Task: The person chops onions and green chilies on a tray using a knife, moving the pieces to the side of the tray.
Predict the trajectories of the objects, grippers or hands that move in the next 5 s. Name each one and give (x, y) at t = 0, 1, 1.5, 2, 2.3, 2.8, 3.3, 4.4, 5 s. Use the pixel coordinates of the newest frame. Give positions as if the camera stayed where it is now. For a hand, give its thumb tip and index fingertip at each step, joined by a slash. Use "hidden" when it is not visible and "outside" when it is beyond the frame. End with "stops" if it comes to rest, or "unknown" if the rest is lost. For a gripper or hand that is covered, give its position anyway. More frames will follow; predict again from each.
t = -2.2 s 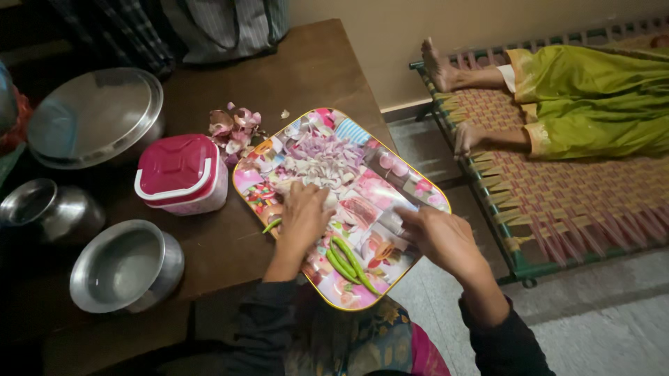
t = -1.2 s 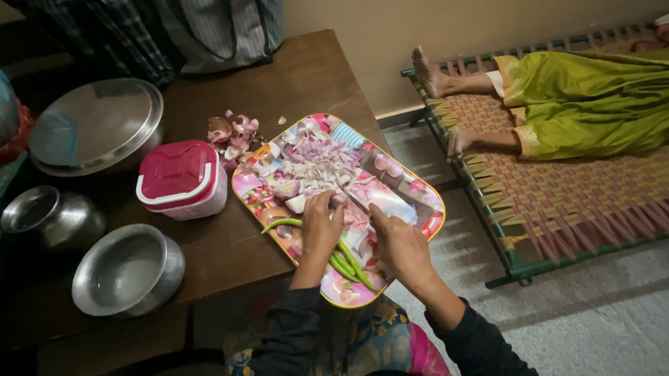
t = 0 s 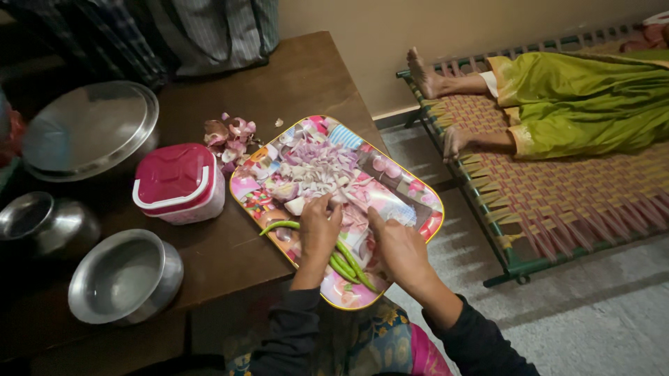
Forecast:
right hand: (380, 249)/(372, 209) (376, 263)/(365, 210) (372, 242)/(364, 206) (368, 256)/(365, 217) (369, 226)/(367, 223) (366, 248)/(364, 208) (368, 232)/(362, 202) (368, 227)/(364, 202) (370, 243)/(365, 205)

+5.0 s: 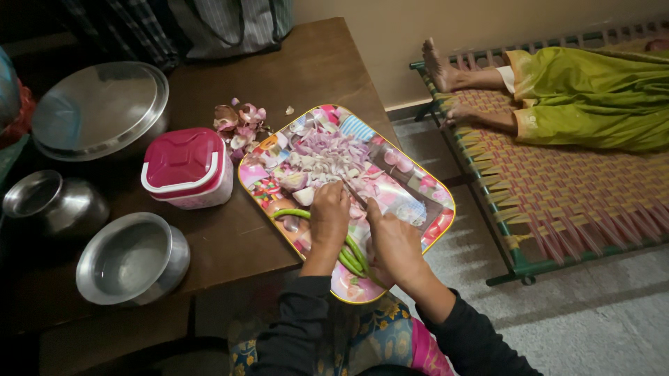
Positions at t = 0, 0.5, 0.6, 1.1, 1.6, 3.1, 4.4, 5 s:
blue-handled knife: (356, 196) (356, 198) (357, 199) (355, 196) (352, 198) (356, 203) (363, 206) (379, 185)
peeled onion piece: (343, 192) (344, 193) (345, 194) (342, 190) (340, 193) (335, 199) (339, 203) (346, 179)
left hand: (344, 192)/(341, 183) (344, 191)/(341, 186) (345, 191)/(341, 186) (342, 189)/(340, 192) (341, 189)/(338, 185) (342, 198)/(335, 199) (335, 205)/(334, 198) (352, 186)/(350, 179)
right hand: (378, 238)/(374, 199) (373, 241)/(373, 199) (375, 243)/(374, 202) (376, 233)/(370, 196) (374, 236)/(368, 201) (370, 227)/(368, 210) (382, 255)/(377, 206) (397, 220)/(394, 189)

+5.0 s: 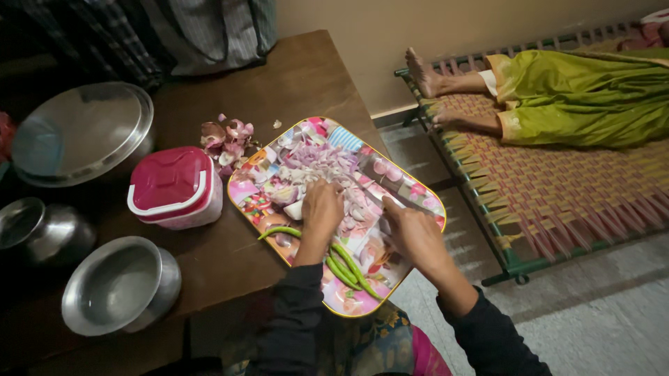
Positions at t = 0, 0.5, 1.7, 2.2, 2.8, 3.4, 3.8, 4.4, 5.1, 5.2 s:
blue-handled knife: (370, 194) (358, 207) (359, 204) (357, 220) (357, 213) (349, 215) (346, 215) (340, 216) stops
peeled onion wedge: (294, 210) (294, 210) (294, 210) (299, 209) (317, 210) (321, 209) (323, 212) (320, 215) stops
left hand: (343, 197)/(340, 189) (336, 203)/(335, 202) (332, 198)/(334, 195) (294, 210)/(288, 205) (315, 218)/(315, 195) (324, 215)/(316, 202) (326, 217)/(320, 206) stops
right hand: (389, 230)/(385, 198) (377, 254)/(370, 208) (378, 233)/(374, 205) (378, 253)/(368, 223) (374, 238)/(368, 217) (359, 234)/(356, 214) (363, 239)/(354, 211) (358, 257)/(352, 216) (351, 248)/(350, 215) (351, 249)/(350, 218)

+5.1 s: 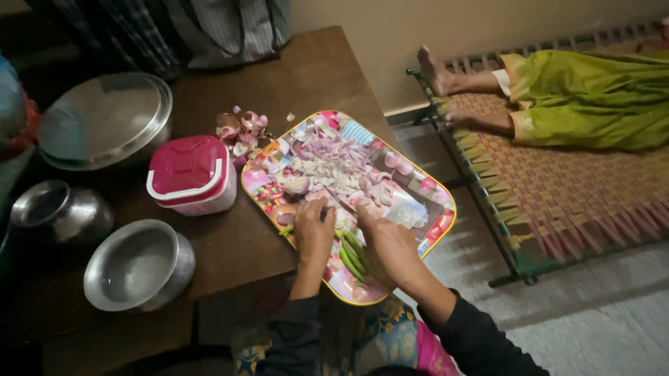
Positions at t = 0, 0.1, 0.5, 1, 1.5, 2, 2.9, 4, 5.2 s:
blue-handled knife: (345, 205) (345, 206) (348, 219) (345, 206) (348, 208) (341, 217) (345, 215) (347, 215) (347, 221)
right hand: (359, 237)/(359, 205) (359, 239)/(359, 208) (371, 244)/(363, 217) (356, 239)/(360, 211) (362, 242)/(363, 211) (361, 244)/(355, 216) (365, 253)/(358, 211) (364, 240)/(359, 215) (365, 249)/(360, 220)

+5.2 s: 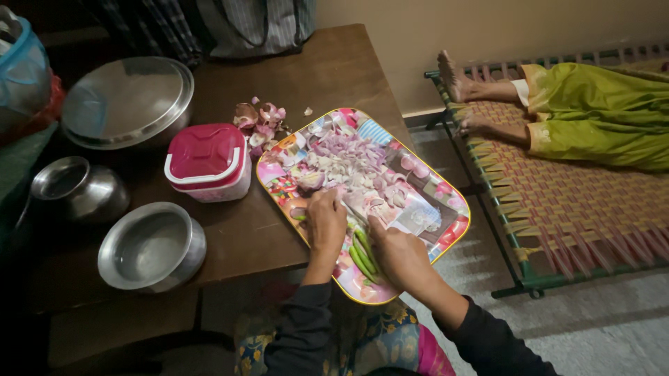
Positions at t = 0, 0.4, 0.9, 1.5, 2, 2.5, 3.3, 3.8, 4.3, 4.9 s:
blue-handled knife: (360, 216) (364, 208) (368, 205) (355, 206) (357, 213) (379, 201) (371, 191) (376, 198) (369, 198) (366, 203)
purple onion half: (309, 180) (309, 180) (309, 180) (309, 180) (309, 180) (309, 180) (315, 180) (342, 191) (346, 204) (339, 202)
left hand: (336, 200)/(335, 190) (339, 199)/(336, 194) (336, 197)/(337, 189) (339, 199)/(332, 186) (338, 199)/(335, 189) (336, 199)/(333, 191) (321, 188)/(307, 171) (348, 206)/(334, 181) (353, 209)/(343, 191) (348, 204)/(336, 196)
right hand: (376, 245)/(373, 216) (383, 249)/(380, 210) (388, 246)/(380, 206) (369, 237)/(370, 211) (384, 245)/(373, 217) (392, 249)/(387, 208) (393, 216)/(389, 197) (391, 225)/(387, 210) (383, 223)/(382, 205) (383, 239)/(380, 205)

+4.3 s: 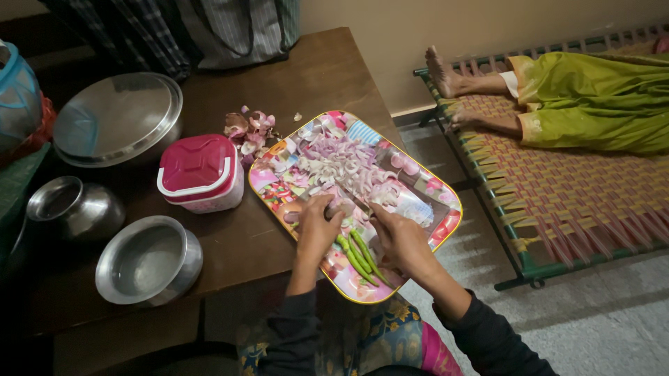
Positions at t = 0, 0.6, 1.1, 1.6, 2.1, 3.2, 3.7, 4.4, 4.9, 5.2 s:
blue-handled knife: (358, 201) (355, 206) (356, 203) (343, 198) (343, 198) (327, 175) (345, 156) (351, 147) (266, 84) (321, 103)
purple onion half: (336, 208) (329, 206) (329, 200) (328, 202) (325, 200) (325, 202) (319, 197) (313, 194) (318, 199) (328, 190)
left hand: (343, 213)/(332, 195) (337, 208)/(325, 200) (335, 209)/(321, 195) (333, 205)/(323, 187) (330, 203)/(322, 189) (328, 209)/(321, 189) (323, 203)/(315, 185) (315, 199)/(306, 186) (330, 199)/(318, 190) (333, 196)/(320, 180)
right hand: (372, 225)/(370, 207) (374, 240)/(369, 207) (375, 242)/(371, 208) (371, 237)/(359, 201) (358, 248)/(355, 200) (339, 196)/(339, 189) (344, 185)/(344, 189) (353, 174)/(357, 179) (266, 108)/(270, 111) (321, 127)/(325, 130)

